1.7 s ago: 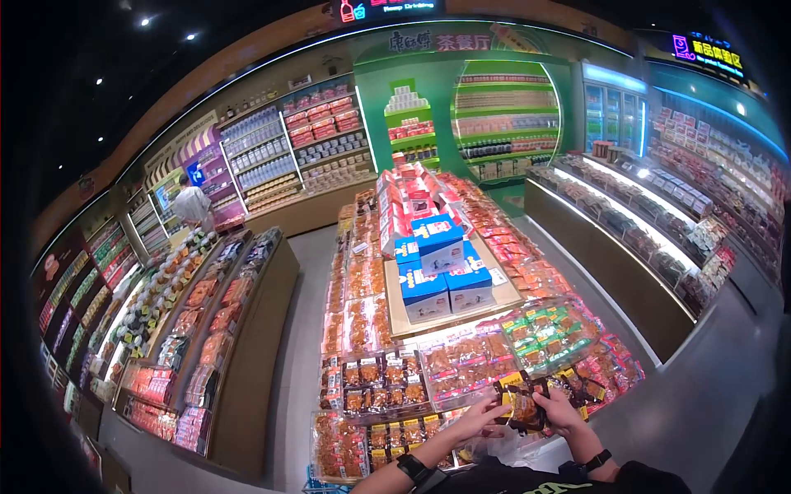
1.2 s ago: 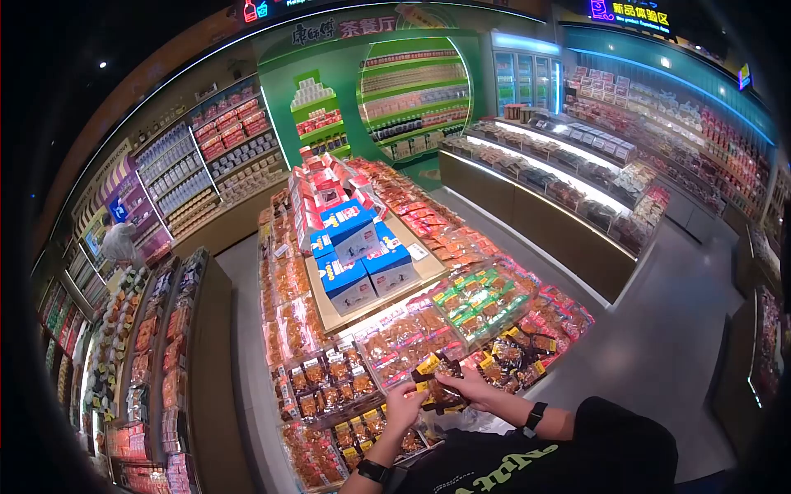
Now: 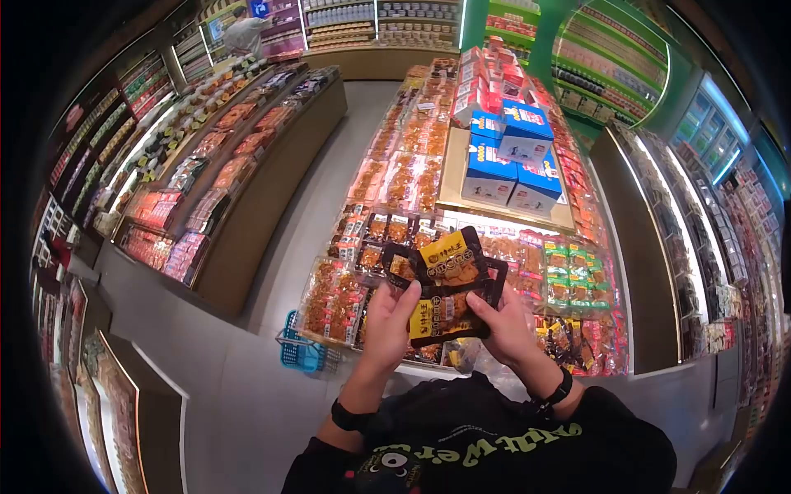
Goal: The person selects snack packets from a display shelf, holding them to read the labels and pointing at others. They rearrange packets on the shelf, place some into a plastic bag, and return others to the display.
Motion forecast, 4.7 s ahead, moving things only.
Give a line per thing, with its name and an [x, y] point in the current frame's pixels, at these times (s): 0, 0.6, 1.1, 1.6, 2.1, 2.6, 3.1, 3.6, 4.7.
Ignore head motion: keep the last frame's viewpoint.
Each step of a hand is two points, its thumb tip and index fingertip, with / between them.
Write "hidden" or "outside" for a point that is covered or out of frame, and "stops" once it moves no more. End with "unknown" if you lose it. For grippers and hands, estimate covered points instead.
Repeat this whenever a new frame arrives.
black and yellow snack packet: [402, 267] [405, 297] [418, 299] [433, 300] [373, 322] [382, 319] [390, 308] [381, 301] hidden
black and yellow snack packet: [447, 258] [475, 268] [503, 276] [494, 281] [513, 286] [509, 310] [504, 313] [485, 311] [478, 311]
black and yellow snack packet: [447, 315] [459, 321] [489, 329] [484, 332] [503, 329] [499, 346] [494, 350] [476, 346] [468, 344]
left hand: [416, 285]/[418, 270] [378, 281]/[391, 276] [407, 307]/[413, 290] [424, 331]/[438, 303] [358, 332]/[368, 330] [384, 331]/[385, 331] [393, 315]/[398, 325] [391, 311]/[391, 301] [399, 319]/[393, 297]
right hand: [469, 297]/[467, 276] [484, 295]/[477, 288] [510, 301]/[501, 293] [506, 305]/[492, 295] [521, 307]/[513, 301] [515, 328]/[511, 325] [509, 330]/[506, 328] [490, 326]/[488, 325] [483, 326]/[481, 326]

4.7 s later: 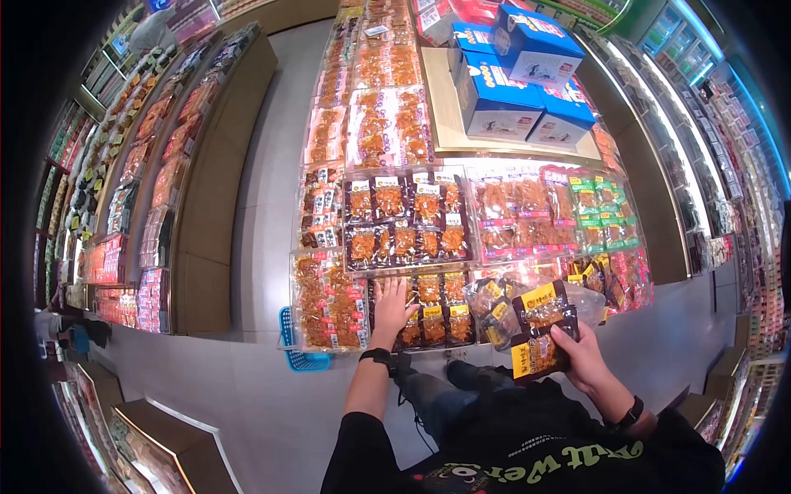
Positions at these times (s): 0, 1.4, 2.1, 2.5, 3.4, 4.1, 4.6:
black and yellow snack packet: [541, 306] [422, 436] [394, 344] [492, 374] [535, 349] [507, 370] [526, 366]
black and yellow snack packet: [539, 353] [543, 379] [565, 345] [563, 366] [611, 319] [588, 285] [670, 330]
black and yellow snack packet: hidden [547, 325] [582, 309] [572, 332] [529, 312] [489, 348] [518, 338]
left hand: [416, 304]/[401, 279] [406, 409]/[433, 415] [378, 331]/[392, 332] [494, 341]/[513, 339] [531, 336]/[528, 333] [501, 361]/[522, 361] [514, 352]/[542, 356]
right hand: [555, 329]/[548, 324] [551, 341]/[536, 327] [583, 321]/[574, 311] [576, 347]/[572, 336] [630, 315]/[625, 310] [598, 288]/[596, 291] [610, 340]/[620, 299]

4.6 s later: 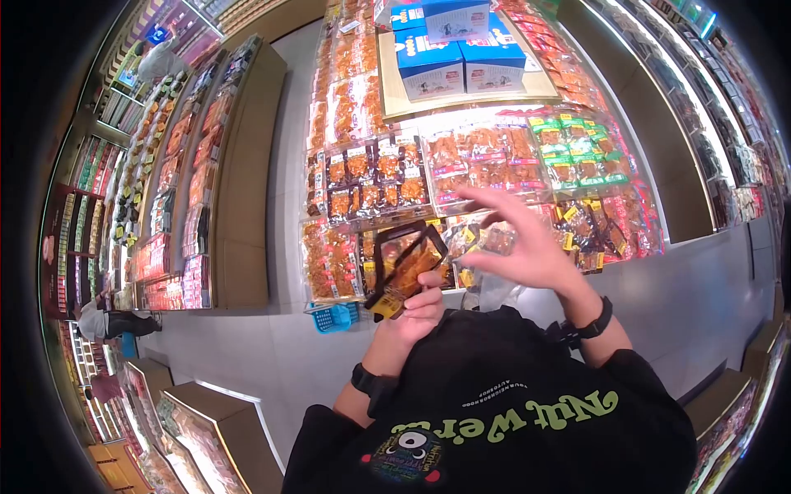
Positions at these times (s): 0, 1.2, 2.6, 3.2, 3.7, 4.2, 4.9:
black and yellow snack packet: [409, 274] [386, 257] [340, 232] [340, 221] [343, 315] [364, 284] [365, 281]
black and yellow snack packet: [395, 247] [479, 241] [379, 261] [351, 272] [413, 297] [404, 268] [393, 279]
left hand: [400, 262]/[420, 264] [363, 264]/[369, 246] [362, 279]/[348, 251] [343, 283]/[342, 254] [332, 315]/[333, 307] [377, 264]/[376, 243] [375, 264]/[377, 244]
right hand: [475, 244]/[472, 198] [518, 217]/[525, 182] [427, 293]/[410, 280] [401, 319]/[382, 310] [423, 303]/[416, 289] [407, 253]/[397, 248] [383, 266]/[397, 258]

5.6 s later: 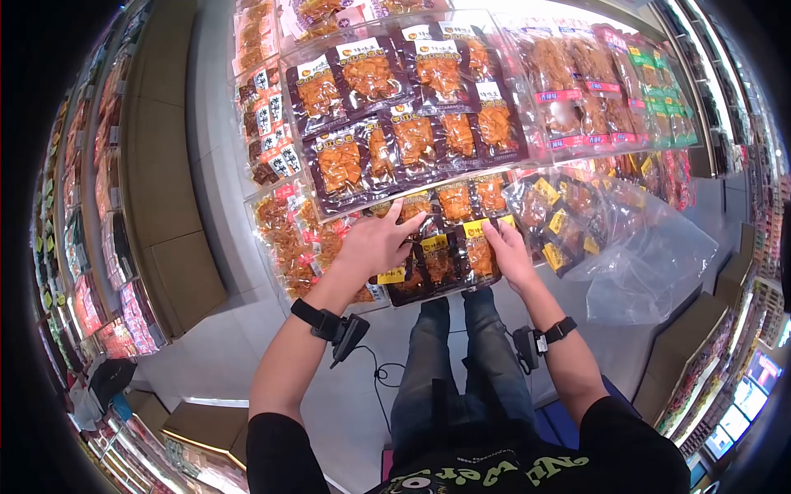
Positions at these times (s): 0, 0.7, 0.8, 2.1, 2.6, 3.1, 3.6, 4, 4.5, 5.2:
black and yellow snack packet: [392, 272] [400, 274] [402, 274] [387, 267] [377, 285] [384, 283] [390, 281] [395, 280] [396, 276] [377, 309]
black and yellow snack packet: [480, 252] [450, 257] [450, 257] [438, 253] [432, 259] [435, 258] [436, 253] [439, 259] [438, 257] [433, 256]
left hand: [405, 248]/[424, 216] [408, 246]/[428, 219] [410, 245]/[427, 217] [386, 237]/[407, 211] [374, 263]/[396, 224] [408, 285]/[415, 245] [419, 261]/[419, 212] [415, 264]/[435, 222] [414, 259]/[435, 222] [391, 281]/[390, 238]
right hand: [485, 224]/[478, 228] [441, 227]/[435, 223] [437, 231]/[434, 223] [436, 234]/[452, 231] [433, 248]/[437, 224] [439, 241]/[443, 221] [440, 259]/[452, 229] [443, 258]/[454, 242] [447, 245]/[442, 226] [439, 240]/[438, 215]

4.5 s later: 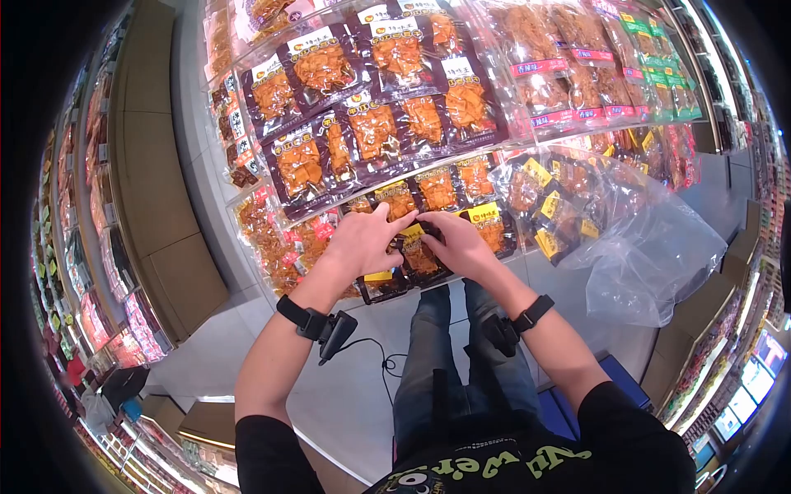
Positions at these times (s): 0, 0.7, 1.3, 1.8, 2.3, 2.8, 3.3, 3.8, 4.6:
black and yellow snack packet: [377, 273] [357, 308] hidden hidden hidden [419, 305] hidden hidden hidden
left hand: [394, 254]/[415, 213] [371, 279]/[367, 234] [421, 271]/[397, 237] [432, 273]/[397, 231] [435, 269]/[401, 226] [433, 265]/[396, 224] [433, 260]/[405, 218] [435, 259]/[408, 231] [435, 257]/[413, 222]
right hand: [428, 237]/[422, 217] [422, 231]/[420, 204] [410, 222]/[417, 213] [428, 216]/[422, 195] [428, 216]/[424, 203] [426, 219]/[424, 209] [430, 212]/[430, 196] [405, 219]/[393, 193] [409, 213]/[396, 189]

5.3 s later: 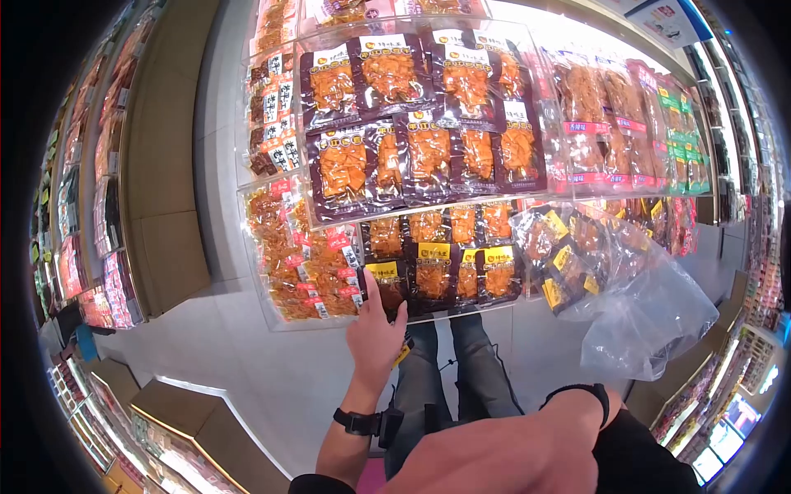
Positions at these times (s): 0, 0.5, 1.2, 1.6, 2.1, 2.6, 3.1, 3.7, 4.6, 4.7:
black and yellow snack packet: [403, 351] [404, 349] [401, 346] [399, 347] [402, 342] [405, 344] [399, 342] [395, 341] [448, 358] [451, 356]
left hand: [401, 308]/[364, 271] [407, 301]/[373, 265] [410, 299]/[374, 262] [409, 297]/[372, 259] [408, 291]/[374, 257] [406, 287]/[375, 253] [397, 288]/[356, 259] [390, 289]/[365, 267] [444, 275]/[435, 272] [445, 267]/[437, 269]
right hand: outside [437, 295]/[423, 265] [433, 297]/[429, 261] [430, 298]/[430, 255] [430, 306]/[428, 262] [437, 305]/[436, 267] [433, 306]/[429, 276] [448, 291]/[448, 269] [472, 336]/[462, 316] [476, 354]/[459, 334]

